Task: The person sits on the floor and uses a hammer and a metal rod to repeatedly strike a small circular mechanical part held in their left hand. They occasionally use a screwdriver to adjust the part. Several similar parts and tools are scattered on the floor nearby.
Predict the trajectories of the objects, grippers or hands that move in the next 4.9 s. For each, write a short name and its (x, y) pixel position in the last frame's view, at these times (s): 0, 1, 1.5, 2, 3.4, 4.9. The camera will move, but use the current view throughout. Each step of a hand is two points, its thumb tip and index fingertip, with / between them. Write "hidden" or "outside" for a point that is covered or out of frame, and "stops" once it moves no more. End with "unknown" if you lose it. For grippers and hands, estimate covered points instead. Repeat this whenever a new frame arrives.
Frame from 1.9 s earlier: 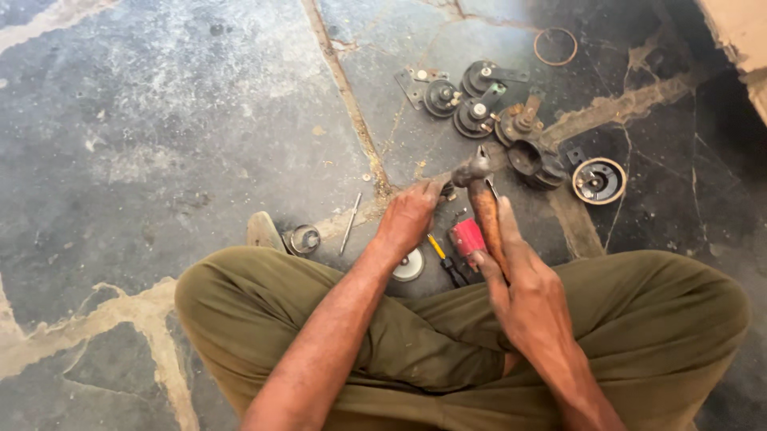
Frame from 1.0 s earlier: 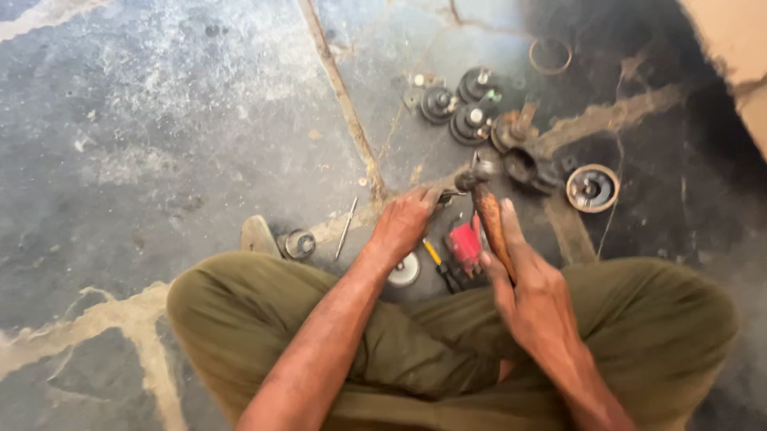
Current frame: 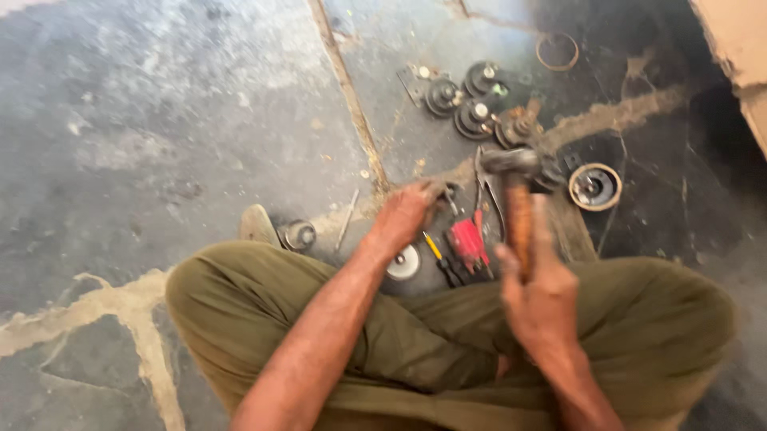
ball-peen hammer with wooden handle: (519, 218) (509, 236) (510, 220) (510, 220) (510, 220) (487, 243)
small round black horn housing: (442, 194) (444, 207) (435, 197) (431, 204) stops
thin metal rod: (452, 202) (440, 245) (440, 245) hidden (445, 218) (434, 200)
left hand: (440, 208)/(440, 194) (425, 197)/(431, 185) (415, 183)/(422, 181) (415, 189)/(421, 187) (414, 202)/(421, 191) (432, 208)/(430, 202)
right hand: (505, 254)/(541, 208) (500, 230)/(523, 194) (478, 255)/(466, 225) (455, 259)/(437, 243) (458, 221)/(456, 214) (472, 262)/(498, 206)

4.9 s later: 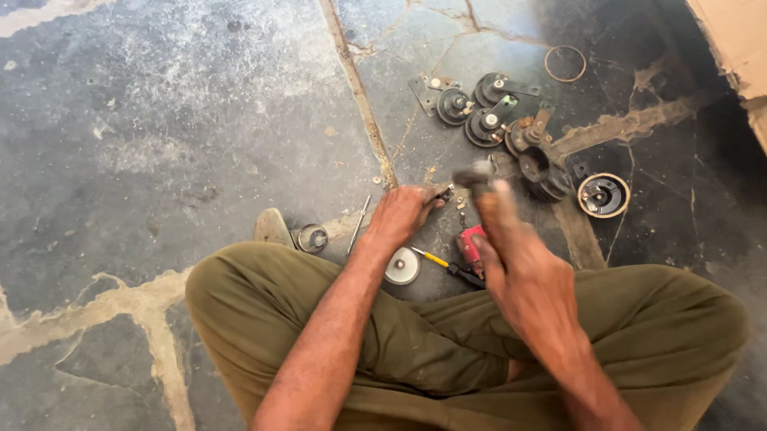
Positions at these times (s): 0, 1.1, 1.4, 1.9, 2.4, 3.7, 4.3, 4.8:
ball-peen hammer with wooden handle: (495, 225) (509, 222) (522, 224) (525, 223) (524, 223) (515, 200) stops
thin metal rod: (441, 194) (448, 190) hidden hidden hidden (461, 185) (465, 199) (464, 204)
left hand: (440, 200)/(438, 195) (443, 199)/(445, 193) (444, 205)/(445, 197) (448, 226)/(437, 183) (436, 205)/(433, 171) (444, 215)/(428, 178) (444, 214)/(428, 188) (443, 208)/(434, 186)
right hand: (480, 246)/(506, 191) (495, 245)/(528, 191) (510, 231)/(545, 189) (510, 204)/(526, 169) (498, 213)/(506, 204) (468, 181)/(477, 172) (469, 205)/(477, 196) (474, 213)/(474, 206)

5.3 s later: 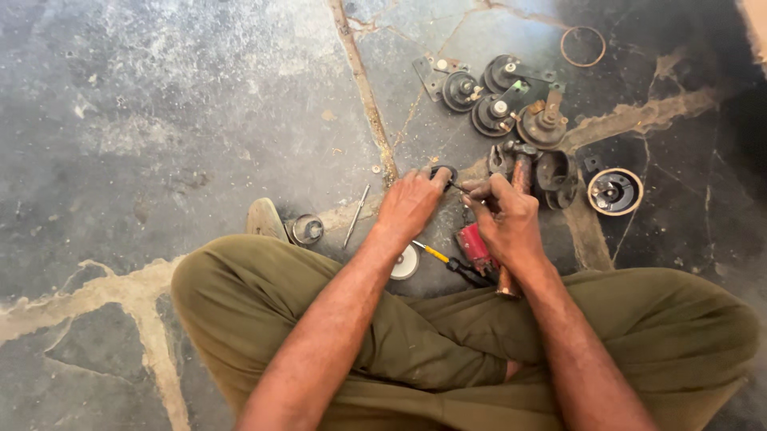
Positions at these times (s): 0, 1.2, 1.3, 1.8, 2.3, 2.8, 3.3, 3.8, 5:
ball-peen hammer with wooden handle: (519, 194) (498, 223) (499, 228) (508, 214) (571, 206) (560, 206) (489, 207) (595, 270) (560, 229)
thin metal rod: (469, 193) (450, 170) (452, 174) (451, 174) (452, 167) (445, 171) (444, 181) (457, 174) (453, 175)
right hand: (470, 199)/(477, 193) (496, 250)/(519, 197) (495, 251)/(522, 196) (501, 241)/(533, 184) (548, 223)/(590, 164) (539, 239)/(587, 186) (497, 247)/(512, 195) (537, 264)/(561, 224) (545, 266)/(599, 215)

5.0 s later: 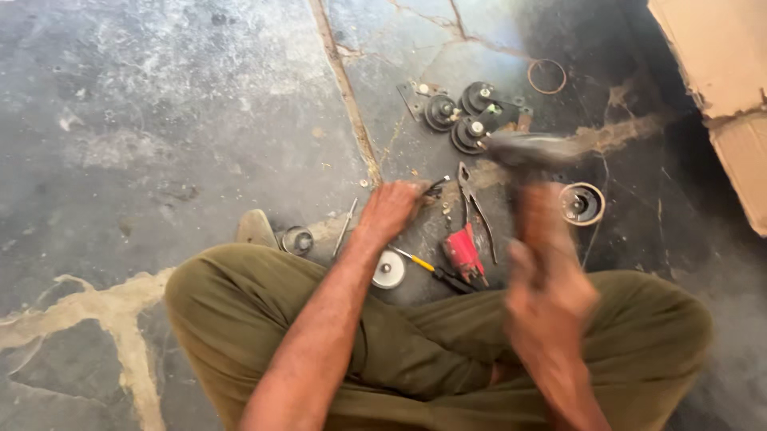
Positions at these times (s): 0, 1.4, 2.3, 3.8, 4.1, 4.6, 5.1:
ball-peen hammer with wooden handle: (533, 221) (492, 235) (475, 232) (496, 208) (491, 219) (481, 238) (490, 227)
small round black horn housing: (430, 192) (433, 198) (409, 187) (405, 166) (420, 189) (421, 198) (414, 199)
thin metal rod: (435, 186) (456, 220) (434, 212) hidden (443, 187) (442, 195) (450, 188)
left hand: (426, 200)/(427, 192) (444, 208)/(422, 174) (383, 145)/(418, 163) (413, 169)/(412, 149) (425, 215)/(426, 169) (422, 219)/(425, 182) (438, 215)/(413, 178)
right hand: (522, 255)/(565, 207) (470, 225)/(472, 216) (450, 223)/(457, 213) (488, 194)/(513, 169) (483, 199)/(502, 172) (474, 240)/(492, 204) (482, 214)/(504, 187)

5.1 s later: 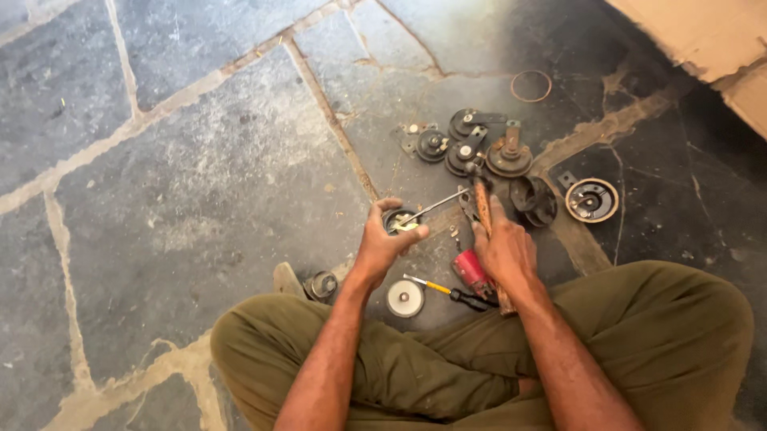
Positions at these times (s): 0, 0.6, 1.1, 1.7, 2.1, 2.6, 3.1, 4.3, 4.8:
ball-peen hammer with wooden handle: (489, 233) (468, 223) (468, 222) (468, 222) (468, 222) (468, 222) (468, 222) (473, 242) (523, 279)
small round black horn housing: (401, 223) (390, 220) (384, 209) (378, 223) (379, 225) (404, 205) (421, 232) (398, 229) (392, 224)
thin metal rod: (434, 206) (421, 216) (403, 226) (394, 241) (395, 242) (423, 220) (435, 233) (393, 194) (382, 199)
left hand: (424, 233)/(400, 204) (416, 238)/(397, 203) (352, 184)/(394, 186) (349, 189)/(390, 203) (344, 189)/(390, 203) (410, 200)/(410, 183) (426, 240)/(426, 227) (396, 186)/(397, 183) (378, 183)/(384, 179)
right hand: (473, 224)/(493, 193) (450, 237)/(461, 193) (414, 239)/(406, 243) (405, 253)/(404, 265) (403, 248)/(403, 257) (433, 231)/(427, 242) (460, 220)/(451, 235) (483, 273)/(509, 224) (507, 294)/(575, 252)

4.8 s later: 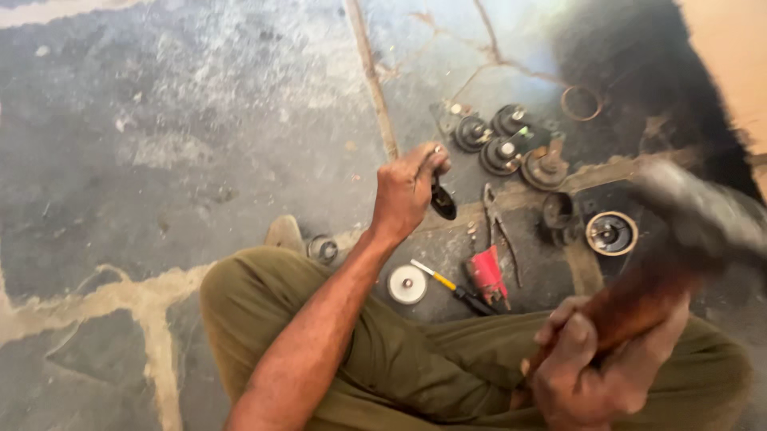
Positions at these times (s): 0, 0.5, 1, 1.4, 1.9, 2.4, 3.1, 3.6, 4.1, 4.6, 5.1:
ball-peen hammer with wooden handle: (629, 299) (597, 234) (503, 205) (494, 207) stops
small round black horn housing: (442, 201) (549, 197) (549, 197) (538, 198) (460, 184) (447, 169) (460, 165) (460, 165) (466, 167) (464, 157) (443, 205)
thin metal rod: (434, 170) (437, 182) (434, 220) (438, 224) (462, 200) (452, 196) (547, 155) (547, 157) (552, 161) (554, 162) (500, 186)
left hand: (437, 152)/(442, 149) (433, 147)/(439, 148) (447, 171)/(444, 176) (459, 172)/(458, 180) (468, 172)/(478, 183) (443, 153)/(460, 162) (450, 150)/(455, 157) (468, 191)/(451, 159) (474, 184)/(463, 172) (441, 149)/(469, 184) (444, 235)/(426, 189)
right hand: (562, 306)/(648, 281) (567, 268)/(631, 227) (498, 229)/(507, 193) (552, 199)/(542, 176) (471, 194)/(473, 181) (455, 221)/(452, 217) (528, 170)/(532, 159) (530, 167)/(538, 155) (532, 167)/(541, 159) (535, 166)/(543, 160) (491, 189)/(491, 187)

